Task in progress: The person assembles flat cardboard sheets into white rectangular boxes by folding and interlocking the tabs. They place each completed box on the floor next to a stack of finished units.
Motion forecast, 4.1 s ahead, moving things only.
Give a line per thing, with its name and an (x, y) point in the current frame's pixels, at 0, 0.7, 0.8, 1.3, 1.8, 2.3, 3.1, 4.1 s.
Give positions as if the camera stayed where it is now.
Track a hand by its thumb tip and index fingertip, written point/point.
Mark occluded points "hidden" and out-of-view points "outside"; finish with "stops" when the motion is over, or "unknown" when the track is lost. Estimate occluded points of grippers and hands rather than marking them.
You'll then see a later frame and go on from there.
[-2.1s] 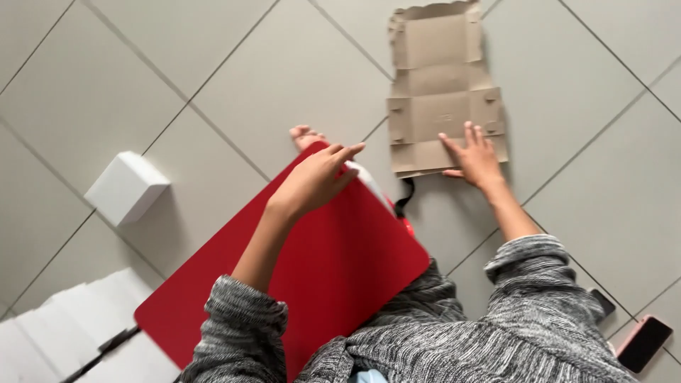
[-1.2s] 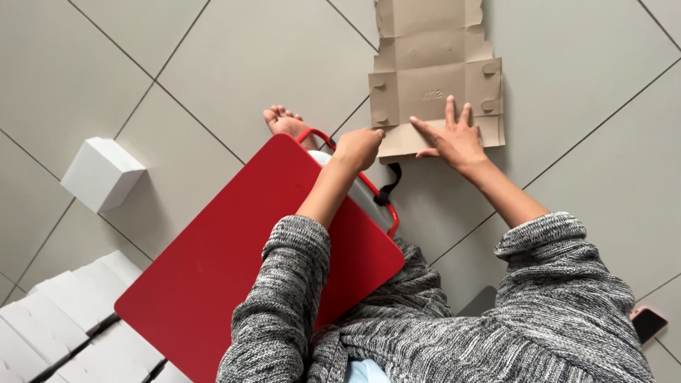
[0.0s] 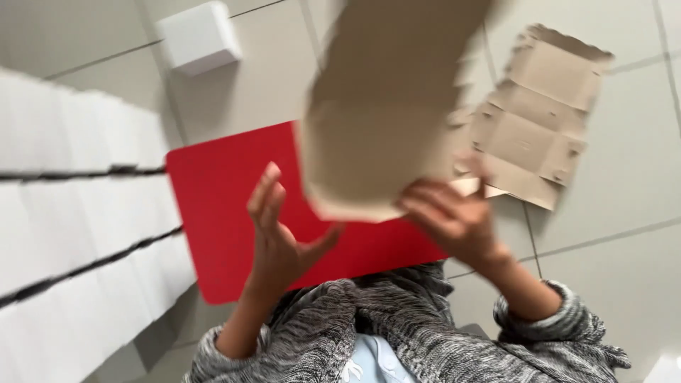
white and brown folding cardboard box: (388, 106) (307, 165) (308, 163) (310, 183) (300, 194) (323, 176) (321, 183) (327, 190)
left hand: (342, 223)/(281, 182) (283, 246)/(286, 206) (281, 231)/(266, 202) (312, 290)/(293, 238) (266, 256)/(257, 247) (280, 215)/(261, 187) (308, 213)/(293, 185) (302, 185)/(287, 155)
right hand: (406, 210)/(402, 204) (352, 199)/(359, 166) (364, 192)/(376, 156) (356, 273)/(347, 219) (379, 217)/(377, 208) (357, 195)/(357, 167) (303, 145)/(307, 149) (338, 173)/(327, 149)

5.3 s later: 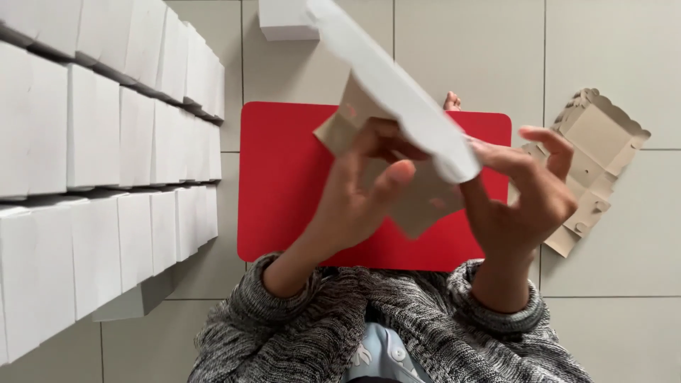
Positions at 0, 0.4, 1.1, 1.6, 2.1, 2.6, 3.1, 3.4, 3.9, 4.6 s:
white and brown folding cardboard box: (394, 122) (354, 113) (337, 110) (331, 110) (394, 129) (328, 179) (366, 173) (385, 160) (390, 139) (347, 147)
left hand: (406, 168)/(418, 143) (393, 165)/(395, 161) (377, 171)/(382, 156) (327, 133)/(324, 144) (204, 186)/(252, 192) (336, 126)/(343, 39) (349, 183)/(346, 146) (363, 198)/(356, 165) (384, 213)/(395, 168) (376, 218)/(352, 248)
right hand: (461, 147)/(475, 152) (425, 160)/(428, 168) (389, 167)/(394, 170) (439, 150)/(459, 139) (519, 86)/(511, 54) (416, 117)/(424, 104) (388, 158)/(396, 142) (403, 170)/(401, 186) (405, 180)/(404, 183) (367, 231)/(370, 218)

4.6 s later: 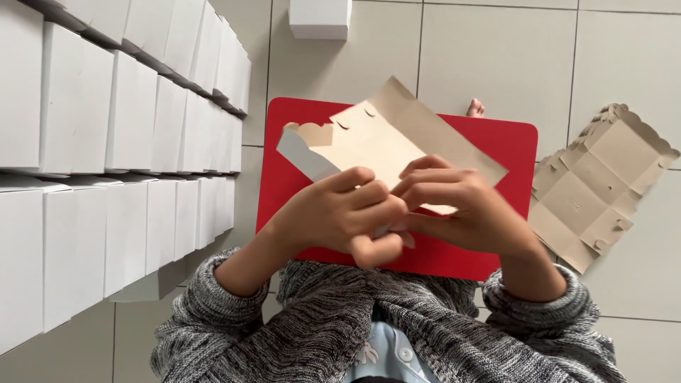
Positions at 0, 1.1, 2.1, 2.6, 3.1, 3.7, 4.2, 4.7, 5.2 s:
white and brown folding cardboard box: (383, 144) (370, 123) (373, 110) (377, 116) (384, 117) (382, 116) (362, 114) (382, 115) (350, 147)
left hand: (408, 216)/(384, 244) (363, 186)/(377, 172) (400, 152)/(398, 162) (400, 169)/(410, 167) (395, 176)/(412, 163) (396, 177)/(405, 163) (396, 180)/(397, 159) (404, 214)/(408, 137) (399, 195)/(392, 184)
right hand: (396, 229)/(399, 216) (484, 111)/(483, 93) (427, 176)/(435, 172) (430, 166)/(439, 186) (427, 166)/(433, 190) (424, 167)/(430, 186) (412, 177)/(417, 173) (410, 165)/(475, 132) (386, 204)/(420, 144)

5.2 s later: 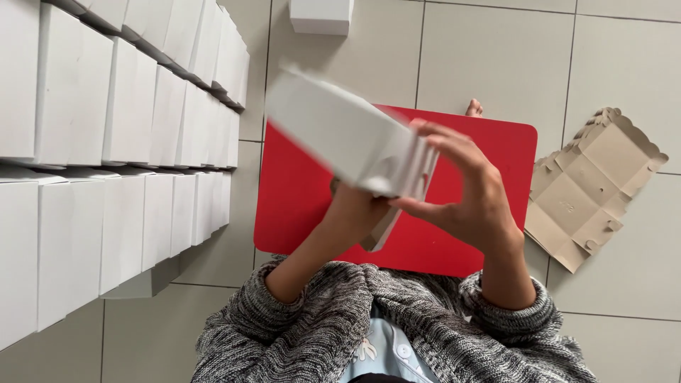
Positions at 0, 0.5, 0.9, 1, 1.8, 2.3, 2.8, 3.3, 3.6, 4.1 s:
white and brown folding cardboard box: (356, 144) (383, 144) (383, 143) (380, 143) (345, 111) (408, 165) (398, 158) (400, 161) (407, 159) (411, 155)
left hand: (403, 193)/(396, 182) (414, 181)/(408, 169) (406, 175)/(406, 157) (401, 177)/(404, 158) (410, 175)/(401, 159) (402, 227)/(421, 187) (421, 175)/(428, 185) (389, 119)/(398, 131) (391, 129)/(395, 141) (403, 139)/(403, 148)
right hand: (394, 202)/(431, 142) (427, 170)/(434, 170) (425, 165)/(430, 170) (420, 164)/(425, 171) (507, 183)/(461, 116) (459, 184)/(468, 120) (450, 177)/(462, 123) (440, 186)/(446, 134) (479, 156)/(465, 118) (458, 139)/(454, 124)

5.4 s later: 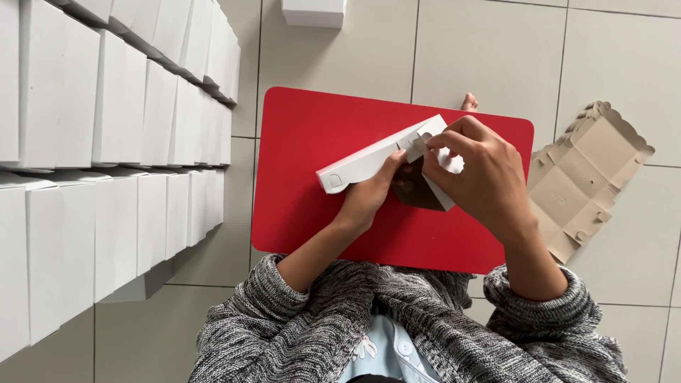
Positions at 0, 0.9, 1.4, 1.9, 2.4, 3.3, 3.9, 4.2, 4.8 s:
white and brown folding cardboard box: (399, 160) (397, 153) (402, 158) (396, 148) (398, 141) (399, 130) (405, 199) (424, 200) (395, 154)
left hand: (407, 151)/(411, 165) (413, 171)/(415, 161) (428, 184)/(425, 164) (424, 168)/(420, 164) (424, 155)/(417, 141) (387, 203)/(404, 172) (350, 200)/(375, 205) (403, 200)/(386, 133) (369, 140)/(362, 106)
right hand: (426, 156)/(433, 152) (413, 166)/(412, 141) (415, 157)/(426, 132) (440, 177)/(449, 173) (444, 163)/(449, 167) (429, 159)/(419, 146) (456, 144)/(463, 151) (425, 148)/(448, 146) (415, 214)/(398, 184)

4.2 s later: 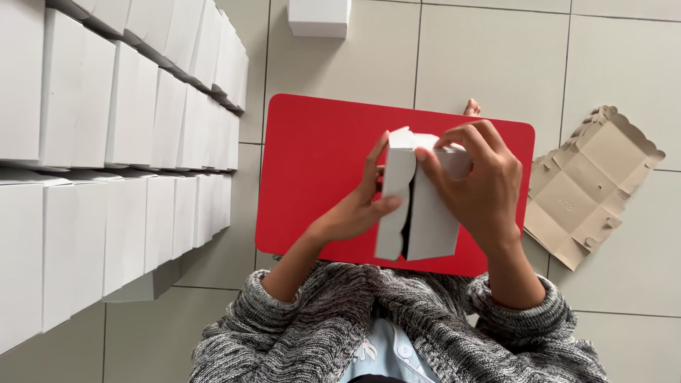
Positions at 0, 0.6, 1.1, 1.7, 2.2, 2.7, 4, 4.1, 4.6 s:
white and brown folding cardboard box: (420, 197) (391, 152) (389, 128) (359, 122) (323, 44) (319, 56) stops
left hand: (401, 197)/(384, 133) (365, 138)/(361, 108) (404, 178)/(391, 108) (338, 139)/(309, 107) (298, 50)/(288, 37) (295, 63)/(286, 49) (396, 41)/(399, 8) (450, 69)/(469, 46) (538, 167)/(547, 167)
right hand: (420, 146)/(442, 144) (412, 211)/(394, 181) (405, 156)/(430, 112) (397, 139)/(395, 125) (350, 55)/(355, 49) (348, 71)/(350, 58) (538, 107)/(561, 82) (551, 158)/(569, 138) (534, 237)/(560, 202)

